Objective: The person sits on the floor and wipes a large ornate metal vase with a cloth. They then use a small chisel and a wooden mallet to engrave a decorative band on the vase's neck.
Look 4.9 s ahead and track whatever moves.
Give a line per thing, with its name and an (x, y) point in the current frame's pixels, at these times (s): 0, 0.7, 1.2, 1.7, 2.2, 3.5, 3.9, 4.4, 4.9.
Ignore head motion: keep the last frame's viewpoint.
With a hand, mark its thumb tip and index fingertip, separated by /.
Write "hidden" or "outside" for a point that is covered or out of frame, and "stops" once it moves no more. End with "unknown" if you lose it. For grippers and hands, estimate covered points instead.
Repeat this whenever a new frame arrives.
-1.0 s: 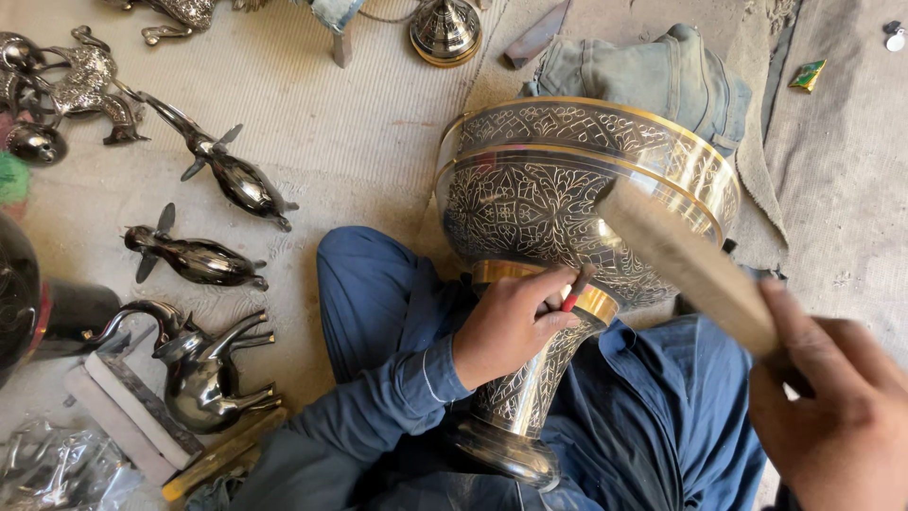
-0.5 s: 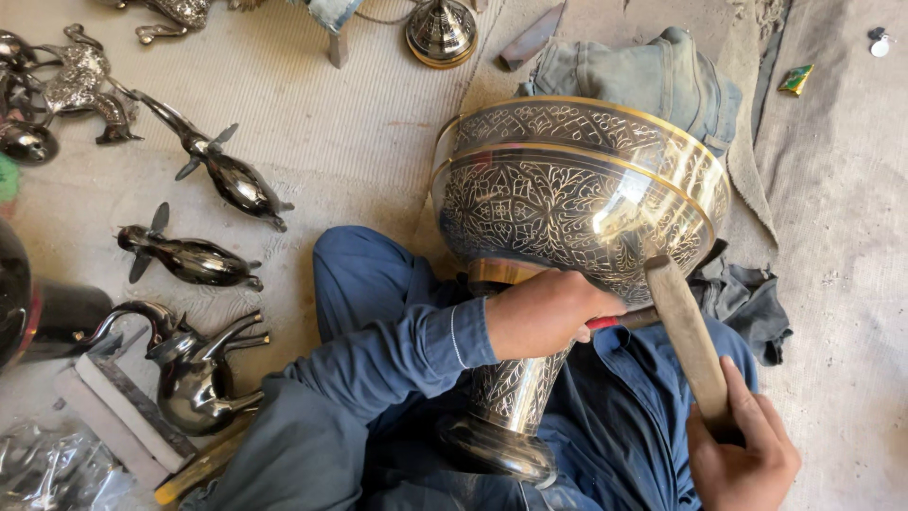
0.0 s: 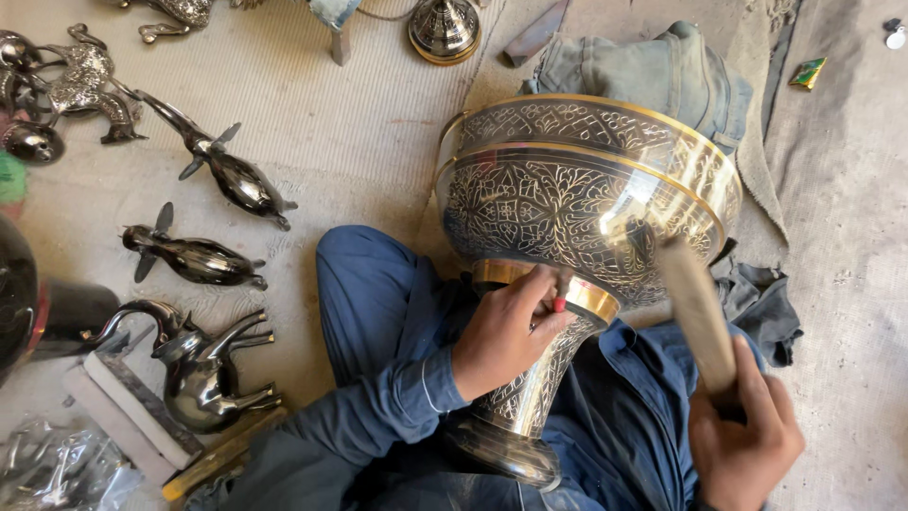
small chisel with red grip: (560, 295) (565, 289) (620, 306) (610, 306) (621, 328) (546, 288) (421, 180) (430, 127) (455, 99)
flat wooden mallet: (699, 322) (658, 278) (766, 306) (727, 328) (751, 350) (609, 268) (806, 302) (737, 321) (741, 313)
left hand: (573, 319)/(571, 283) (573, 318)/(572, 274) (599, 327)/(614, 304) (601, 329)/(626, 294) (594, 344)/(638, 318) (556, 306)/(538, 289) (436, 191)/(437, 193) (437, 122)/(444, 135) (468, 96)/(472, 109)
right hand: (712, 386)/(744, 348) (762, 345)/(730, 298) (749, 386)/(785, 336) (691, 379)/(738, 348) (697, 377)/(743, 359) (743, 301)/(699, 257) (775, 342)/(818, 329) (730, 331)/(728, 338) (552, 386)/(548, 349)

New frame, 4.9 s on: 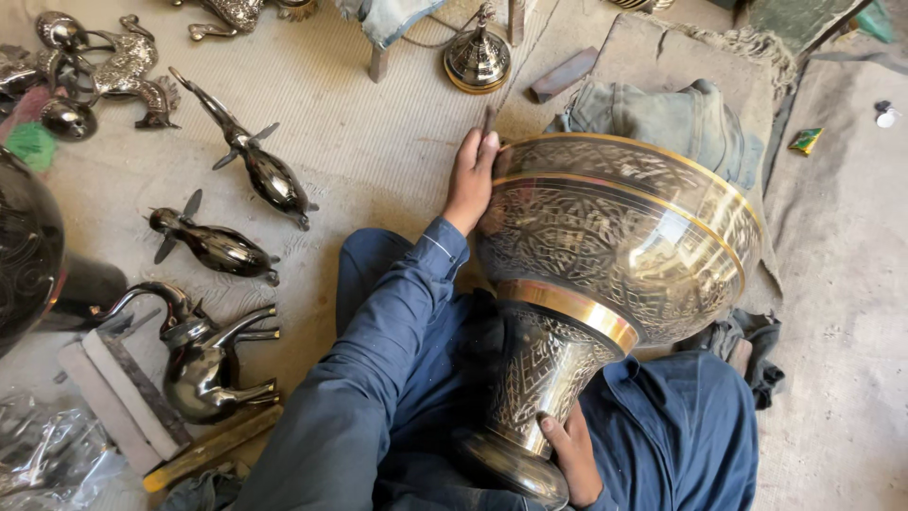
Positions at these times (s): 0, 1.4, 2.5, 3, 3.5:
small chisel with red grip: (487, 128) (603, 291) (636, 349) (627, 340) (618, 337)
flat wooden mallet: (739, 356) (738, 360) (724, 385) (696, 371) (732, 374)
left hand: (499, 126)/(501, 139) (597, 326)/(615, 287) (602, 368)/(658, 343) (602, 365)/(642, 334) (594, 365)/(630, 332)
right hand: (551, 412)/(548, 376) (744, 459)/(769, 457) (676, 419)/(696, 411) (676, 422)/(697, 410) (681, 416)/(702, 403)

